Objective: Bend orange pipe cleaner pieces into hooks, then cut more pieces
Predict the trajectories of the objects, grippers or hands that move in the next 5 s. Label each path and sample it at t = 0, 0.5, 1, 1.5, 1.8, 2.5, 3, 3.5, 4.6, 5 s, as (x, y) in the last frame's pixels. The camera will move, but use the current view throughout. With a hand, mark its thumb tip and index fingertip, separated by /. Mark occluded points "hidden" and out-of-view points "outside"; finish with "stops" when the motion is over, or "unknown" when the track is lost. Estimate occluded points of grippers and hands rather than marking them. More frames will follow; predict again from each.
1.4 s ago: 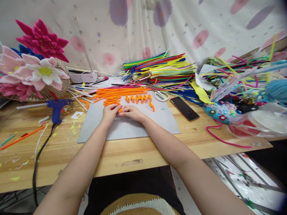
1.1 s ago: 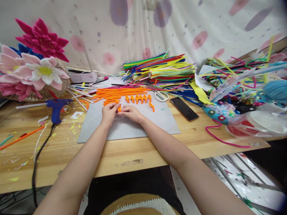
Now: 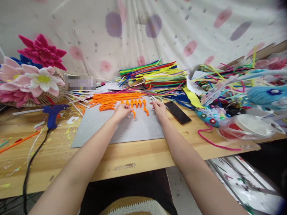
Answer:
orange pipe cleaner piece: (133, 113) (142, 112) stops
orange pipe cleaner piece: hidden hidden hidden hidden (105, 108) (110, 109) (118, 112) (117, 113) (120, 115) (120, 115)
left hand: (133, 109)/(130, 110) (141, 108)/(139, 110) (140, 107)/(139, 108) (120, 108)/(122, 109) (103, 108)/(103, 107) (109, 110)/(110, 110) (119, 114)/(115, 114) (113, 112)/(112, 111) (118, 111)/(116, 113) (120, 116)/(119, 115)
right hand: (152, 100)/(149, 103) (150, 101)/(148, 105) (150, 102)/(147, 105) (150, 102)/(148, 105) (151, 102)/(149, 104) (119, 113)/(117, 110) (118, 111)/(120, 112) (121, 110)/(122, 111) (117, 113)/(121, 114) (118, 112)/(120, 113)

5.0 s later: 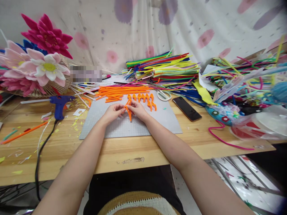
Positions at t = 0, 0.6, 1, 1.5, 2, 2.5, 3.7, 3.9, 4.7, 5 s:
orange pipe cleaner piece: (127, 108) (125, 109) (128, 104) (128, 106) (127, 107) (129, 109) (126, 107) (124, 106) (117, 105) (120, 103)
left hand: (128, 110)/(126, 109) (125, 106)/(121, 104) (124, 112)/(124, 112) (123, 111)/(123, 112) (122, 110)/(123, 111) (125, 111)/(126, 111) (124, 103)/(123, 105) (121, 102)/(119, 102) (116, 102)/(112, 97) (115, 97)/(118, 99)
right hand: (125, 106)/(128, 107) (127, 106)/(129, 104) (132, 103)/(133, 100) (132, 102)/(134, 101) (131, 104)/(131, 100) (132, 102)/(132, 101) (128, 102)/(129, 104) (131, 100)/(133, 102) (123, 107)/(123, 109) (123, 107)/(123, 111)

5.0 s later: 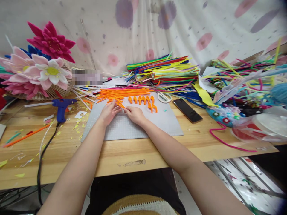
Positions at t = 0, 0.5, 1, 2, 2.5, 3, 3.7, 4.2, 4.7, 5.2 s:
orange pipe cleaner piece: (121, 105) (119, 105) (117, 106) (118, 107) (120, 106) (118, 108) (127, 113) (124, 110) (125, 110) (126, 111)
left hand: (116, 99)/(119, 102) (118, 100)/(120, 101) (115, 102)/(116, 102) (118, 103)/(119, 104) (118, 101)/(121, 103) (118, 104)/(119, 104) (131, 112)/(130, 111) (126, 108)/(128, 109) (126, 110)/(126, 110) (127, 110)/(128, 110)
right hand: (124, 109)/(125, 113) (122, 109)/(123, 111) (121, 112)/(122, 113) (121, 112)/(122, 114) (122, 110)/(122, 115) (122, 108)/(123, 115) (130, 105)/(134, 109) (134, 102)/(134, 105) (129, 108)/(130, 109) (128, 107)/(130, 107)

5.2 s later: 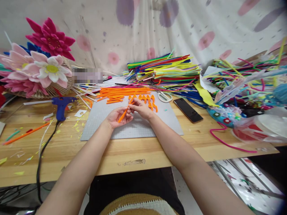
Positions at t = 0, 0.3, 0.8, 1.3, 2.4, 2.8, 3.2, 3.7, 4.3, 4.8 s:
left hand: (128, 109)/(128, 109) (130, 109)/(129, 109) (128, 108)/(129, 109) (126, 108)/(127, 107) (129, 108)/(130, 108) (130, 105)/(128, 107) (129, 104)/(126, 105) (126, 102)/(122, 104) (123, 105)/(125, 104) (127, 109)/(127, 110)
right hand: (128, 106)/(131, 106) (129, 106)/(132, 107) (128, 104)/(130, 105) (128, 104)/(130, 104) (129, 105)/(129, 105) (129, 106)/(129, 106) (128, 105)/(129, 108) (124, 107)/(124, 108) (128, 112)/(129, 113) (129, 108)/(129, 110)

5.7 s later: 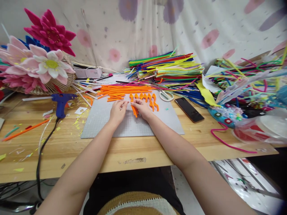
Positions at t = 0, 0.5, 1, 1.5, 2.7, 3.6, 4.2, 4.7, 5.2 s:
orange pipe cleaner piece: (134, 110) (129, 114) (124, 107) (122, 106) (123, 106) (124, 107) (133, 106) stops
left hand: (128, 103)/(130, 103) (126, 106)/(126, 109) (123, 101)/(122, 107) (122, 101)/(119, 105) (123, 99)/(123, 103) (125, 101)/(127, 103) (133, 109)/(134, 111) (134, 109)/(134, 110) (133, 110)/(131, 106)
right hand: (130, 102)/(134, 105) (126, 109)/(128, 111) (123, 105)/(125, 111) (123, 107)/(124, 113) (124, 108)/(124, 112) (132, 99)/(131, 103) (132, 100)/(133, 104) (129, 104)/(132, 108) (128, 103)/(135, 107)

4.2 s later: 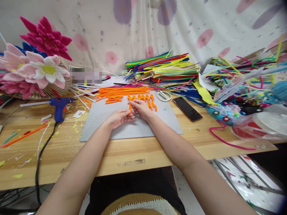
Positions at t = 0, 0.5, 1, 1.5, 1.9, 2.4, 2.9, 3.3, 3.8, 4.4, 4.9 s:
left hand: (131, 111)/(132, 113) (132, 111)/(132, 112) (131, 112)/(129, 108) (126, 108)/(122, 104) (125, 109)/(122, 106) (127, 106)/(125, 106) (131, 107)/(131, 108) (130, 112)/(131, 113) (131, 112)/(130, 113) (130, 111)/(128, 112) (129, 114)/(129, 114)
right hand: (130, 102)/(131, 106) (127, 106)/(130, 110) (126, 105)/(133, 109) (127, 107)/(133, 108) (125, 106)/(132, 108) (126, 105)/(132, 107) (127, 102)/(133, 106) (126, 107)/(132, 109) (126, 108)/(130, 109) (126, 108)/(131, 109) (128, 111)/(130, 111)

